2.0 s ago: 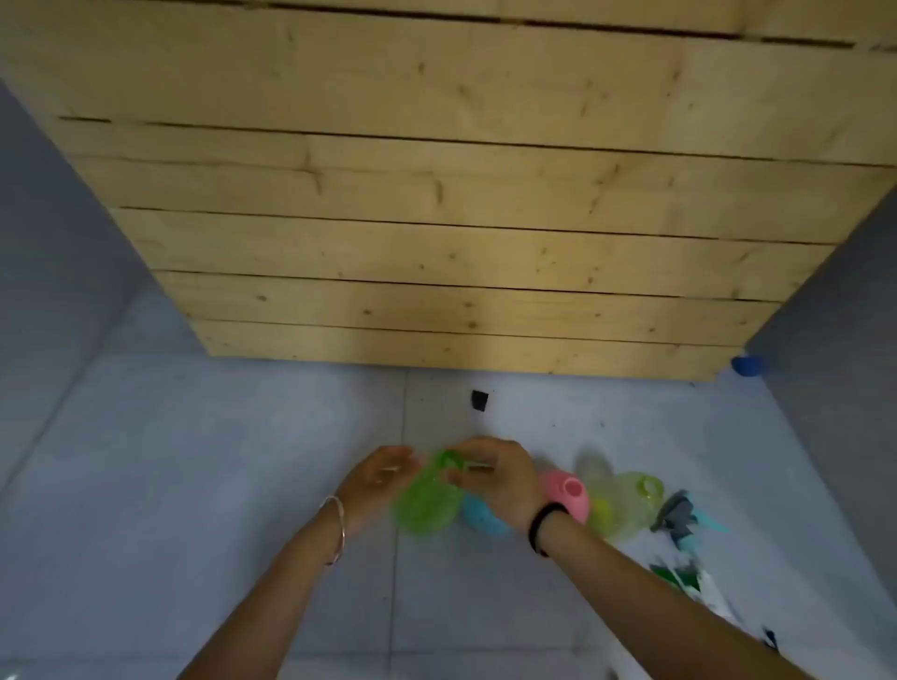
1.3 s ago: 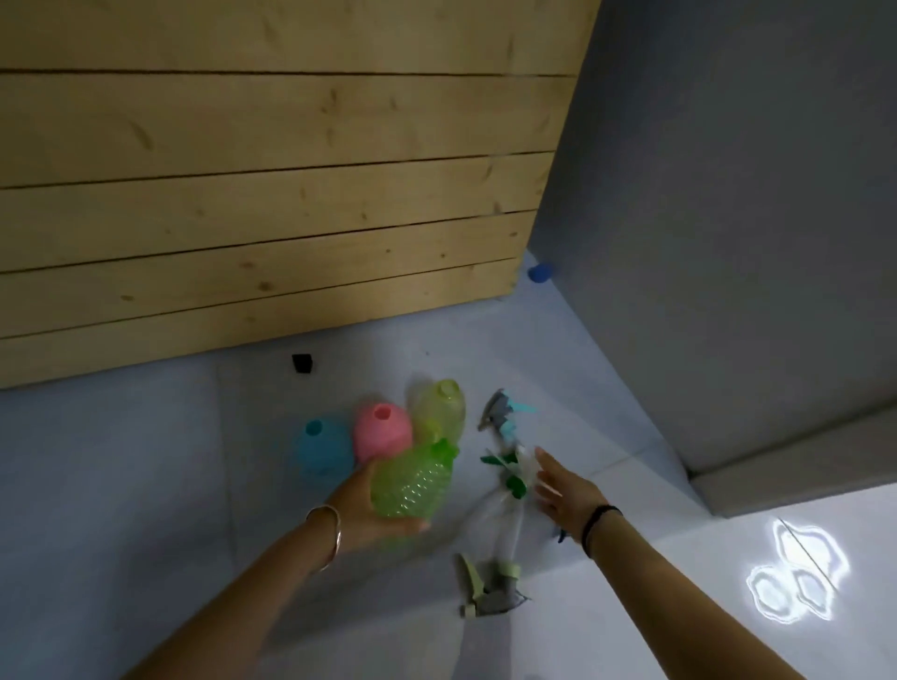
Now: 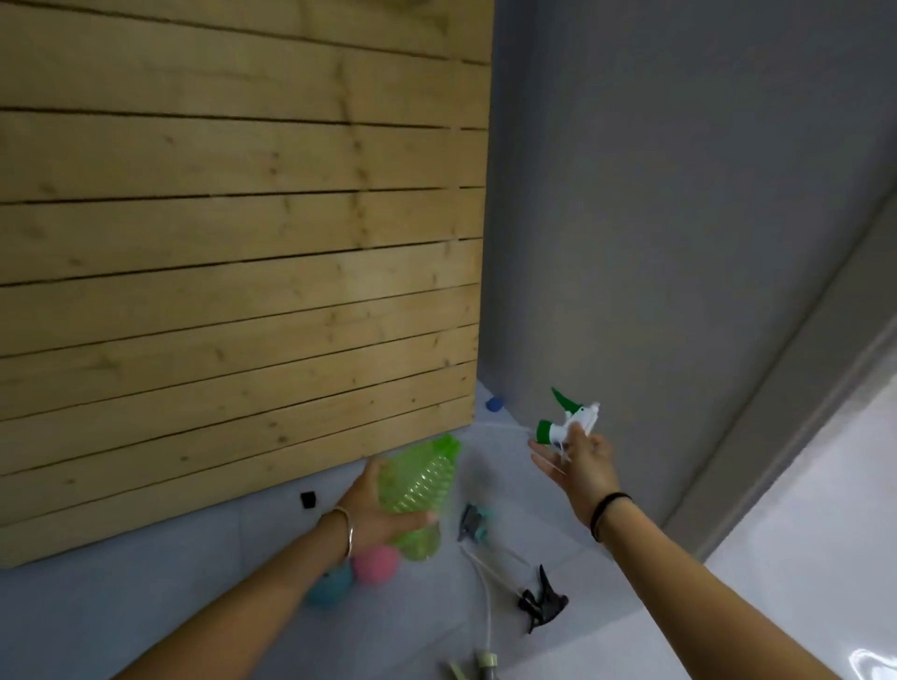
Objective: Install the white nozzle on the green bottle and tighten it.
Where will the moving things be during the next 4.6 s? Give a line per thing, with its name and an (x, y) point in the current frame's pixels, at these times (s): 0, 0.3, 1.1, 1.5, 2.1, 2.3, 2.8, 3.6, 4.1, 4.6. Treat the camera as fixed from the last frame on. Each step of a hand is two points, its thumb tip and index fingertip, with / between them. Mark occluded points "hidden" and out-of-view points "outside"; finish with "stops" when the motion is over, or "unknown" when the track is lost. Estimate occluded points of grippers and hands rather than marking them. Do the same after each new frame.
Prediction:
green ribbed bottle: (419, 480) (415, 485) (397, 521) (401, 509) (409, 488) (413, 491) (425, 492) (424, 499) (419, 500) (405, 492)
white nozzle with green trigger: (573, 422) (596, 390) (533, 419) (505, 422) (515, 413) (518, 409) (524, 415) (527, 418) (524, 420) (515, 410)
left hand: (433, 519)/(400, 469) (438, 527)/(394, 468) (420, 556)/(382, 478) (426, 530)/(387, 448) (390, 432)/(386, 436) (400, 435)/(399, 441) (400, 434)/(416, 442) (418, 464)/(410, 443) (417, 457)/(412, 442) (414, 448)/(396, 432)
right hand: (569, 423)/(559, 422) (563, 398)/(567, 389) (506, 436)/(514, 414) (471, 456)/(470, 442) (481, 445)/(478, 434) (482, 442)/(481, 425) (488, 442)/(487, 444) (492, 440)/(489, 439) (490, 437)/(483, 434) (476, 431)/(473, 430)

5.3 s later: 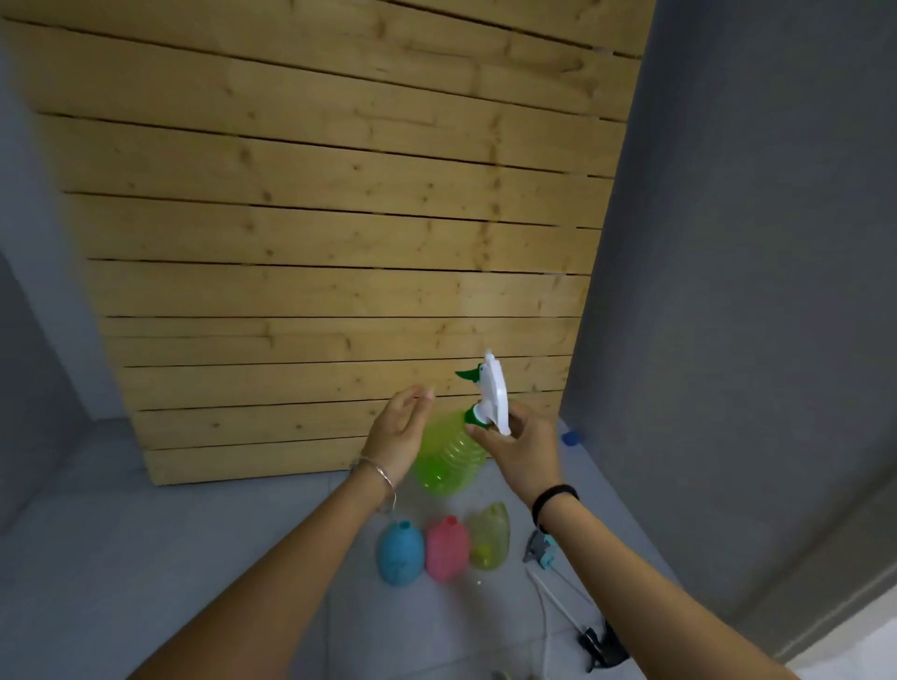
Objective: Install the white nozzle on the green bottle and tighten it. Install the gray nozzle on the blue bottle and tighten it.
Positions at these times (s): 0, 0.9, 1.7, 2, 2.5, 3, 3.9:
green ribbed bottle: (448, 451) (342, 543) (353, 568) (352, 565) (351, 574) stops
white nozzle with green trigger: (489, 394) (343, 497) (354, 517) (347, 514) stops
blue bottle: (401, 552) (401, 552) (401, 552) (398, 557) (421, 504) (502, 493) (485, 496)
left hand: (431, 393)/(427, 385) (352, 478)/(359, 490) (361, 499)/(369, 507) (358, 494)/(360, 510) (404, 471)/(379, 446) (517, 509)/(501, 466) (518, 500)/(497, 468)
right hand: (467, 427)/(476, 413) (400, 516)/(402, 496) (396, 532)/(398, 525) (394, 528)/(395, 520) (427, 473)/(429, 467) (529, 455)/(527, 455) (538, 559)/(543, 554)

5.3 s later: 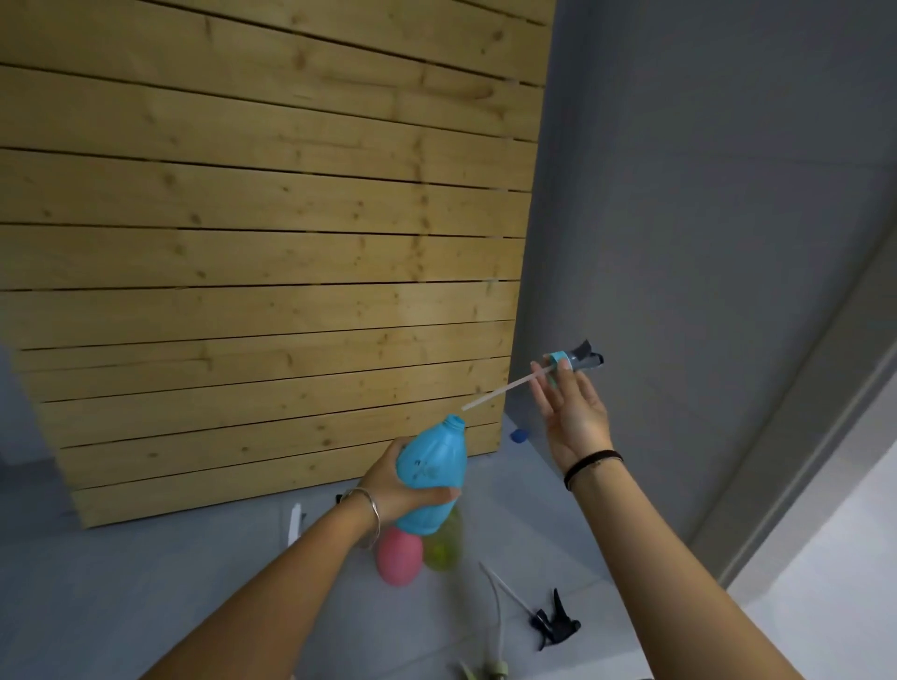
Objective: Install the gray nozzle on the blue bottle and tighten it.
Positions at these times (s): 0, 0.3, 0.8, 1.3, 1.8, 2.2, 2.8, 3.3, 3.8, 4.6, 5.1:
blue bottle: (432, 474) (440, 472) (437, 451) (446, 429) (445, 442) (447, 433) (445, 442) (447, 445) (446, 453) (417, 437) (382, 427)
gray nozzle with blue trigger: (575, 359) (517, 378) (501, 387) (525, 396) (516, 395) (521, 396) (512, 392) (512, 393) (501, 386) (465, 366) (428, 356)
left hand: (458, 492)/(430, 444) (466, 493)/(441, 442) (444, 436)/(425, 429) (432, 415)/(438, 421) (432, 421)/(425, 426) (433, 421)/(429, 416) (429, 425)/(436, 433) (422, 416)/(441, 437) (435, 427)/(448, 458) (384, 407)/(417, 434) (347, 405)/(375, 417)
right hand: (558, 362)/(550, 360) (491, 393)/(502, 388) (470, 406)/(470, 403) (492, 398)/(481, 402) (491, 402)/(478, 402) (495, 399)/(481, 400) (489, 397)/(478, 399) (486, 399)/(477, 402) (475, 397)/(468, 396) (437, 377)/(435, 375) (401, 380)/(401, 366)

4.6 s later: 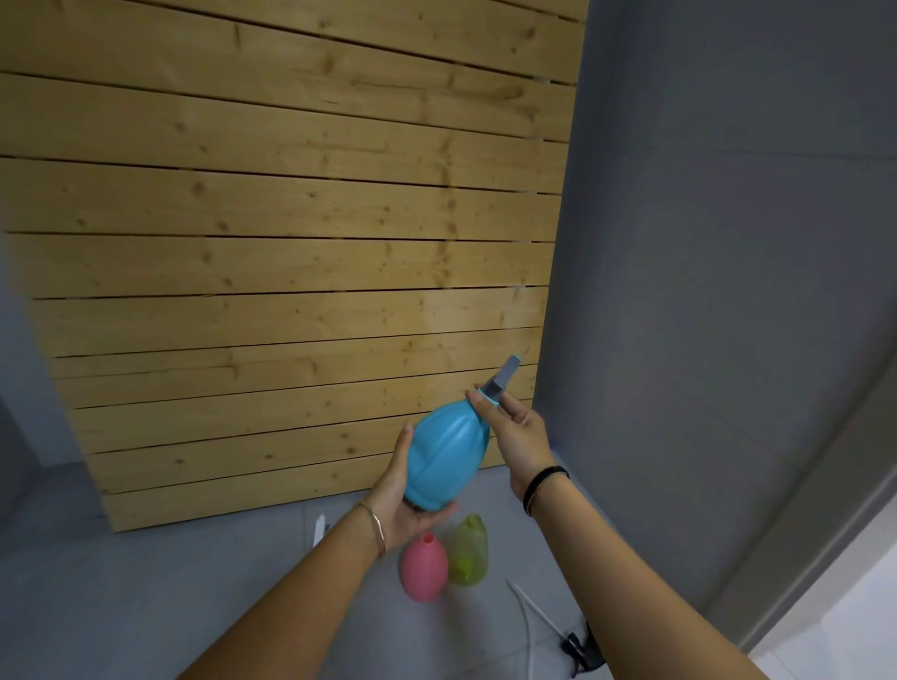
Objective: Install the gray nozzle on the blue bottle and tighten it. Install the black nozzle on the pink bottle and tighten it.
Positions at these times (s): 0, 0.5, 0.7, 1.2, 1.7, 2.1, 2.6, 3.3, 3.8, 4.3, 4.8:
blue bottle: (447, 453) (410, 442) (387, 443) (379, 525) (375, 571) (377, 575) stops
gray nozzle with blue trigger: (499, 380) (460, 369) (435, 384) (396, 467) (376, 520) stops
pink bottle: (423, 566) (423, 566) (423, 566) (423, 566) (423, 566) (423, 566) (423, 566) (425, 559) (462, 505) (509, 555) (508, 585)
left hand: (414, 422)/(447, 450) (376, 419)/(403, 430) (350, 426)/(376, 438) (300, 504)/(301, 524) (327, 531)/(310, 539) (327, 534)/(326, 555) (328, 529)/(316, 548) (336, 514)/(296, 532) (471, 527)/(438, 464) (523, 581)/(503, 530) (523, 603)/(502, 559)
right hand: (470, 391)/(467, 388) (432, 394)/(432, 379) (433, 365)/(411, 387) (386, 471)/(381, 486) (370, 529)/(367, 549) (369, 534)/(367, 548) (371, 524)/(371, 533) (430, 535)/(420, 532) (482, 473)/(484, 455) (584, 549)/(584, 556) (579, 637)/(606, 644)

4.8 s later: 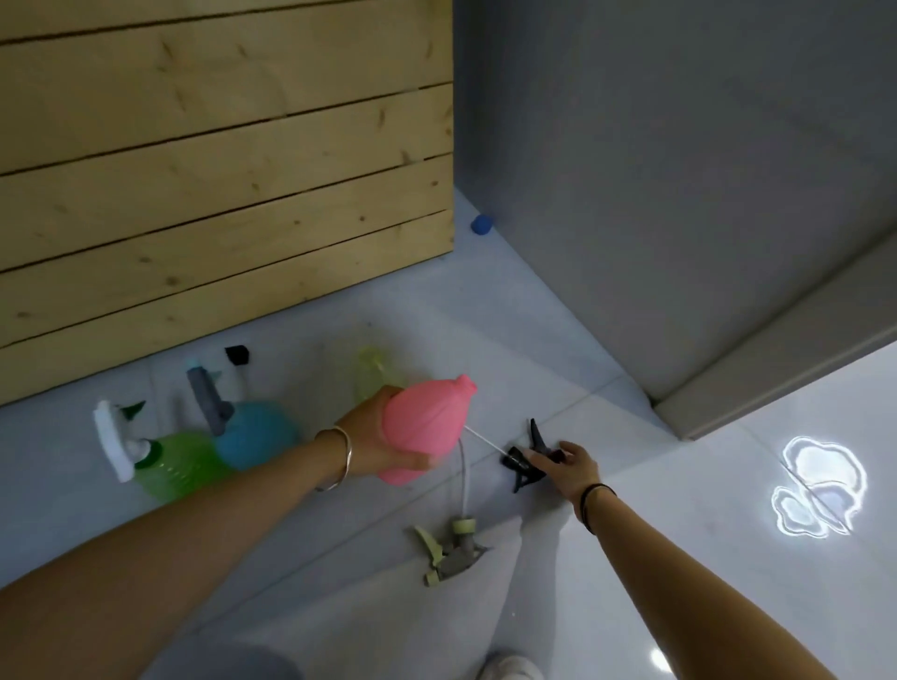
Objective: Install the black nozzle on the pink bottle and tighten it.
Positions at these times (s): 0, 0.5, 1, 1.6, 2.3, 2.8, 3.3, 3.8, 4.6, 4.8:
pink bottle: (425, 425) (419, 425) (421, 347) (247, 364) (183, 378) (183, 393) (234, 412) (213, 366) (230, 362) (286, 343)
black nozzle: (531, 460) (525, 469) (584, 370) (528, 229) (590, 142) (569, 151) (406, 216) (425, 187) (453, 166) (462, 164)
left hand: (436, 463)/(414, 396) (431, 458)/(406, 397) (434, 388)/(387, 313) (282, 426)/(215, 312) (206, 450)/(149, 314) (206, 466)/(150, 321) (252, 486)/(219, 317) (212, 353)/(166, 287) (54, 219)/(250, 283) (165, 271)/(240, 300)
right hand: (522, 454)/(554, 447) (509, 471)/(534, 471) (566, 388)/(573, 375) (528, 220)/(516, 223) (583, 158)/(576, 163) (576, 151)/(568, 156) (311, 317)/(362, 209) (355, 284)/(371, 243) (387, 241)/(395, 235) (401, 237)/(411, 230)

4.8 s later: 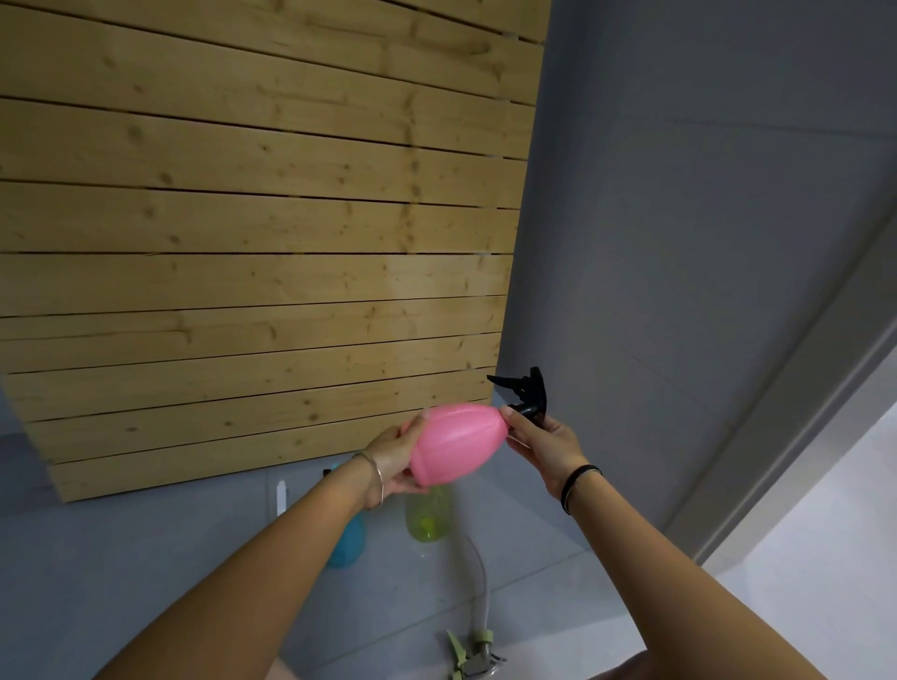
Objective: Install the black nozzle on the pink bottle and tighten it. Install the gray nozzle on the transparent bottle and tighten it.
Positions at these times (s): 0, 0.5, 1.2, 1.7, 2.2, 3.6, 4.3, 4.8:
pink bottle: (455, 443) (455, 437) (442, 422) (428, 412) (409, 430) (386, 521) stops
black nozzle: (524, 394) (524, 399) (516, 385) (501, 385) (461, 373) (385, 478) stops
left hand: (431, 412)/(429, 427) (446, 403)/(433, 414) (426, 397)/(409, 394) (409, 394)/(394, 383) (370, 413)/(373, 422) (346, 461)/(334, 486) (348, 447)/(341, 451) (399, 451)/(395, 444)
right hand: (503, 413)/(502, 411) (503, 406)/(501, 409) (494, 395)/(492, 398) (478, 391)/(480, 398) (459, 366)/(442, 375) (379, 494)/(379, 490) (407, 462)/(410, 453) (438, 480)/(444, 473)

